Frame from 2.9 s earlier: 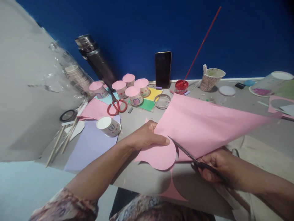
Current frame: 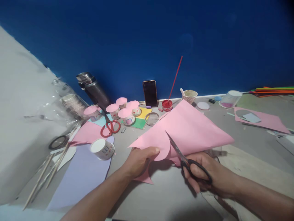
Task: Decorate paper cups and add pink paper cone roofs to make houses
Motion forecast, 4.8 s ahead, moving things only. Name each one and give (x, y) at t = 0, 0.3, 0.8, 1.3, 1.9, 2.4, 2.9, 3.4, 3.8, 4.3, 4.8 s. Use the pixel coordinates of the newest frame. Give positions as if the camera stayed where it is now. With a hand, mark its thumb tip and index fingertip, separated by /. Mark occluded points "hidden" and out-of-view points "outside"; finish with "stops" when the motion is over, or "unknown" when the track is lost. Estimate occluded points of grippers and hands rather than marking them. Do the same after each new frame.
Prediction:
large pink paper sheet: (192, 130) (194, 132) (192, 136) (191, 133) (190, 134) (190, 135) (190, 135) (189, 137) stops
pink paper circle: (159, 146) (157, 145) (159, 149) (158, 148) (158, 149) (157, 149) (157, 149) (157, 150) (157, 150) stops
left hand: (160, 150)/(160, 152) (157, 150)/(148, 154) (159, 154)/(161, 155) (159, 152)/(162, 154) (159, 153)/(161, 153) (158, 154)/(161, 154) (157, 152)/(160, 155) (157, 153)/(160, 156) (157, 155)/(159, 156) (156, 155)/(159, 158) (157, 157)/(159, 161)
right hand: (185, 168)/(187, 179) (191, 165)/(188, 182) (185, 174)/(193, 186) (186, 174)/(194, 187) (185, 173)/(196, 186) (185, 175)/(198, 185) (183, 175)/(197, 184) (184, 175)/(199, 186) stops

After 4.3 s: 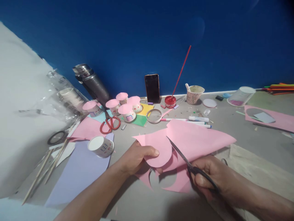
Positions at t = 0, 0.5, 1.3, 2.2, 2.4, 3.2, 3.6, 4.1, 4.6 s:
pink paper circle: (158, 152) (158, 153) (158, 154) (158, 157) stops
left hand: (158, 156)/(161, 159) (158, 158)/(161, 163) (158, 160)/(159, 162) (157, 161)/(154, 162) (157, 163)/(153, 162) (156, 164)/(157, 161) (155, 164)/(156, 161) (159, 153)/(157, 158) (159, 155)/(158, 158)
right hand: (189, 181)/(205, 193) (188, 181)/(203, 193) (189, 185)/(202, 195) (191, 184)/(201, 193) (192, 184)/(202, 193) (191, 187)/(202, 194) (190, 185)/(203, 195) (192, 184)/(202, 194) (189, 188)/(203, 196)

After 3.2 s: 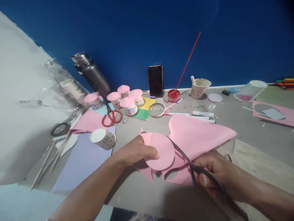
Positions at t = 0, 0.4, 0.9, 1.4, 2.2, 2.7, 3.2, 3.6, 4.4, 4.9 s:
black-handled scissors: (192, 165) (192, 165) (193, 164) (193, 165) (192, 165) (192, 167) (192, 169) (193, 172) (193, 163) (193, 161)
large pink paper sheet: (198, 135) (198, 135) (198, 135) (198, 136) (197, 135) (196, 135) (197, 136) (197, 137) (204, 130) (203, 131)
pink paper circle: (160, 152) (159, 152) (158, 149) (158, 151) (159, 152) (159, 155) (159, 158) (157, 161) (157, 144) (161, 147)
left hand: (158, 157)/(159, 154) (157, 158)/(158, 154) (162, 146)/(159, 151) (161, 148)/(160, 151) (161, 150)/(161, 152) (162, 152)/(158, 157) (162, 156)/(163, 156) (160, 160)/(162, 161) (161, 140)/(161, 141) (164, 142)/(163, 143)
right hand: (194, 180)/(203, 187) (193, 179)/(205, 189) (196, 178)/(204, 187) (192, 181)/(205, 189) (200, 179)/(206, 191) (198, 182)/(205, 190) (196, 187)/(204, 192) (197, 192)/(205, 195) (198, 175)/(206, 189) (200, 173)/(205, 187)

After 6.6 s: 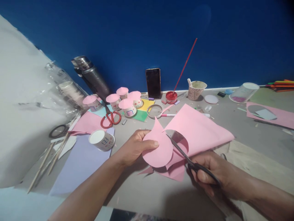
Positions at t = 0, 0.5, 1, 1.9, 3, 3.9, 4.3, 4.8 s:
black-handled scissors: (190, 163) (190, 165) (190, 166) (190, 169) (190, 171) (190, 173) (190, 174) (189, 176)
pink paper circle: (158, 149) (156, 150) (156, 153) (156, 157) (153, 162) (154, 167) (153, 168) (152, 172)
left hand: (161, 146)/(161, 146) (159, 146)/(159, 145) (160, 150)/(161, 148) (161, 155)/(161, 153) (161, 151)/(157, 157) (161, 155)/(158, 160) (161, 157)/(157, 161) (162, 162)/(156, 166)
right hand: (198, 175)/(203, 185) (198, 178)/(202, 186) (198, 180)/(200, 187) (198, 188)/(203, 192) (197, 190)/(201, 193) (193, 194)/(200, 197) (192, 196)/(200, 198) (193, 201)/(203, 198)

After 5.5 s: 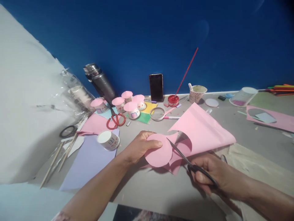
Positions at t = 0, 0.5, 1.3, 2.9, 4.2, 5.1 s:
black-handled scissors: (190, 165) (190, 164) (189, 165) (191, 167) (192, 173) (205, 129)
large pink paper sheet: (203, 130) (202, 129) (204, 129) (204, 132) (211, 134) (245, 139)
pink paper circle: (158, 150) (159, 151) (159, 152) (158, 160) (158, 165) (162, 144)
left hand: (164, 145)/(163, 148) (165, 145)/(162, 150) (165, 147)/(164, 150) (165, 158)/(165, 156) (166, 163)/(166, 163) (160, 135)/(164, 139)
right hand: (193, 175)/(205, 189) (193, 174)/(203, 187) (194, 175)/(205, 189) (194, 176)/(203, 190) (193, 185)/(204, 194) (201, 130)/(196, 141)

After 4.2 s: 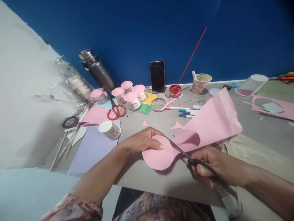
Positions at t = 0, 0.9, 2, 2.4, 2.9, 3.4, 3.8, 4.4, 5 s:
black-handled scissors: (191, 160) (207, 119) (215, 186) (185, 117) (186, 120) (178, 107) (172, 117) (177, 120) (181, 119)
large pink paper sheet: (214, 121) (250, 127) stops
pink paper circle: (158, 153) (162, 133) (157, 130) (155, 121) (170, 132) (165, 119) (160, 145) stops
left hand: (165, 150)/(166, 151) (161, 124)/(164, 129) (162, 126)/(159, 123) (157, 119)/(155, 115) (172, 128)/(171, 124) (159, 100)/(151, 84) (161, 120)/(164, 109) (153, 95)/(142, 84) (156, 62)/(155, 62)
right hand: (192, 171)/(202, 179) (202, 119)/(197, 131) outside/(232, 215) (183, 117)/(180, 132) (172, 135)/(176, 130) (170, 117)/(176, 117) (170, 124)/(180, 124) (182, 123)/(184, 120) (181, 122)/(187, 127)

